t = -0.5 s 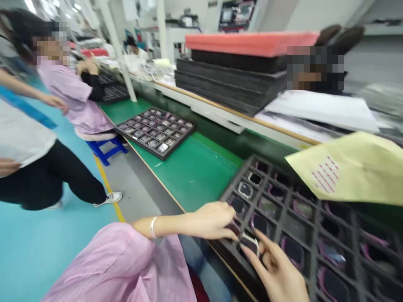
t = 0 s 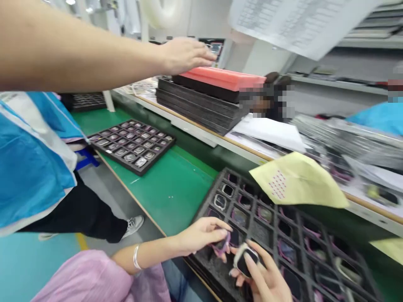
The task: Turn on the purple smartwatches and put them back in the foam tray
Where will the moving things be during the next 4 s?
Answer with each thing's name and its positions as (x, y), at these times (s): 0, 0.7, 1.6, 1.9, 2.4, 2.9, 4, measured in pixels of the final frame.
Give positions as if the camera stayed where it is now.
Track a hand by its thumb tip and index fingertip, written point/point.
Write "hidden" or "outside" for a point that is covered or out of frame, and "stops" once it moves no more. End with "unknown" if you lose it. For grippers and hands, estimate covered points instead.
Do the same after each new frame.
purple smartwatch: (220, 243) (216, 250) (213, 254) (212, 255) (214, 254) (214, 254) (215, 250)
white smartwatch: (231, 264) (242, 274) (237, 275) (238, 274) (239, 277) (239, 277) (240, 272)
left hand: (230, 235)/(231, 236) (225, 261)/(230, 242) (222, 261)/(225, 254) (223, 262)/(224, 256) (225, 262)/(226, 255) (224, 262)/(225, 256) (220, 248)/(230, 242)

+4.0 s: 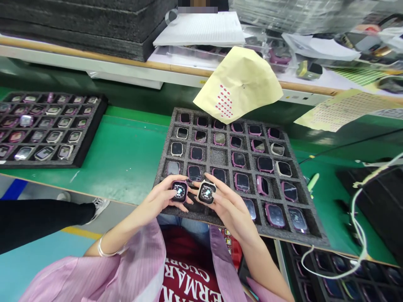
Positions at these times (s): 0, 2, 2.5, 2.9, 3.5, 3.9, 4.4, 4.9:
purple smartwatch: (179, 191) (174, 193) (174, 200) (174, 200) (176, 201) (174, 198) (178, 194) (180, 197)
white smartwatch: (207, 192) hidden (202, 204) (202, 205) (202, 204) (202, 203) stops
left hand: (180, 190)/(189, 179) (183, 203)/(182, 189) (180, 204)/(182, 197) (181, 204)/(182, 197) (182, 203)/(183, 196) (181, 202)/(182, 195) (188, 202)/(186, 188) (179, 202)/(188, 185)

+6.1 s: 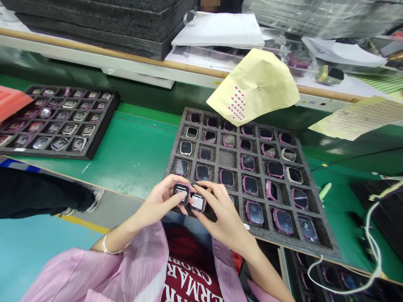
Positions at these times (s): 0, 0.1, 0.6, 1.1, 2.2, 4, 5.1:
purple smartwatch: (181, 194) (180, 193) (179, 191) (190, 187) (190, 191) (188, 187) (199, 194)
purple smartwatch: hidden hidden (223, 204) (235, 191) (232, 200) (228, 196) (226, 201)
left hand: (187, 192)/(189, 183) (186, 192)/(188, 183) (188, 203)/(190, 182) (201, 191)/(198, 178) (197, 195)/(196, 188) (199, 194)/(199, 182) (197, 195)/(206, 185)
right hand: (198, 208)/(193, 186) (201, 209)/(197, 187) (221, 203)/(221, 195) (243, 192)/(238, 179) (237, 204)/(231, 185) (233, 197)/(225, 182) (228, 200)/(223, 182)

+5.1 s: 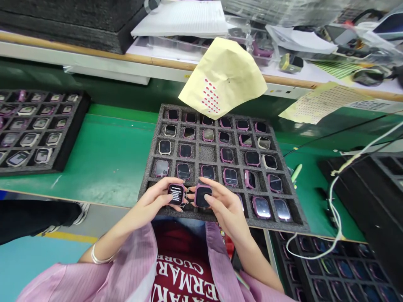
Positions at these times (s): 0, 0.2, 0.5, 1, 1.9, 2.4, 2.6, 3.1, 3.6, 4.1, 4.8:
purple smartwatch: (176, 194) (175, 194) (172, 196) (166, 197) (151, 194) stops
purple smartwatch: (161, 168) (161, 168) (161, 168) (161, 168) (161, 167) (166, 178) (169, 184) (168, 186) (166, 184) (166, 186) (162, 185)
left hand: (175, 194)/(184, 183) (178, 196)/(184, 183) (179, 195)/(182, 185) (173, 205)/(175, 183) (165, 164)/(167, 165) (175, 183)/(176, 166) (177, 187)/(177, 166) (175, 191)/(179, 171) (175, 189)/(177, 168) stops

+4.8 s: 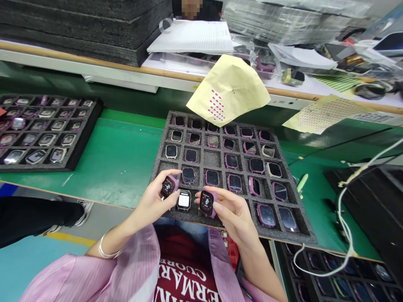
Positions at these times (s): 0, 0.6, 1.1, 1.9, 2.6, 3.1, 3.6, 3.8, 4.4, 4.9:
purple smartwatch: (207, 203) (204, 199) (206, 200) (208, 204) (216, 207) stops
purple smartwatch: (169, 187) (180, 191) (181, 193) (178, 191) (178, 183) (179, 189) (181, 197) (181, 196) (179, 194) (176, 189)
purple smartwatch: hidden (242, 207) (242, 207) (244, 206) (246, 204) (219, 198) (220, 206) (221, 205) (220, 204) (221, 200)
left hand: (179, 190)/(180, 171) (178, 195)/(187, 176) (182, 197)/(189, 177) (182, 189)/(186, 178) (187, 189)/(186, 168) (190, 193)/(188, 173) (193, 203)/(195, 185) (190, 200)/(194, 183) (189, 200)/(192, 182) (186, 193)/(188, 176)
right hand: (214, 202)/(207, 186) (208, 200)/(203, 180) (204, 199)/(202, 181) (211, 213)/(207, 191) (245, 203)/(245, 199) (226, 197)/(217, 179) (225, 210)/(218, 190) (223, 209)/(218, 190) (224, 211)/(220, 191) (222, 205)/(218, 186)

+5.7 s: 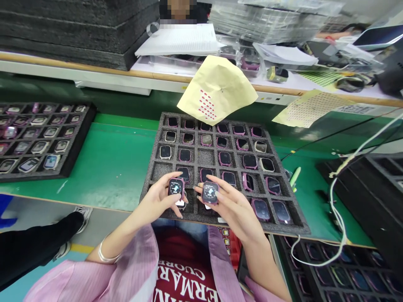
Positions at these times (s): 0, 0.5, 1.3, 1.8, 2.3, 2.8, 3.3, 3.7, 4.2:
purple smartwatch: (176, 188) (182, 193) (181, 193) (179, 192) (165, 170) (160, 172) stops
purple smartwatch: (210, 192) (207, 196) (209, 199) (235, 205) (236, 206) (236, 206) (236, 206) hidden hidden
purple smartwatch: (261, 210) (261, 210) (261, 210) (259, 209) (258, 209) (251, 189) (242, 190) (228, 188) (225, 189)
purple smartwatch: (184, 173) (184, 173) (184, 173) (184, 173) (184, 173) (186, 176) (192, 170) (190, 174) (191, 176)
left hand: (182, 193)/(183, 173) (180, 194)/(187, 176) (184, 196)/(188, 178) (183, 190)/(186, 180) (170, 179)/(169, 160) (187, 175)/(184, 171) (200, 160)/(201, 161) (202, 181)/(203, 168) (196, 182)/(201, 175)
right hand: (217, 192)/(210, 176) (211, 196)/(206, 177) (206, 211)/(208, 179) (242, 214)/(237, 193) (252, 207)/(254, 206) (260, 189)/(250, 175) (249, 190)/(241, 176) (233, 189)/(225, 174) (230, 190)/(222, 175)

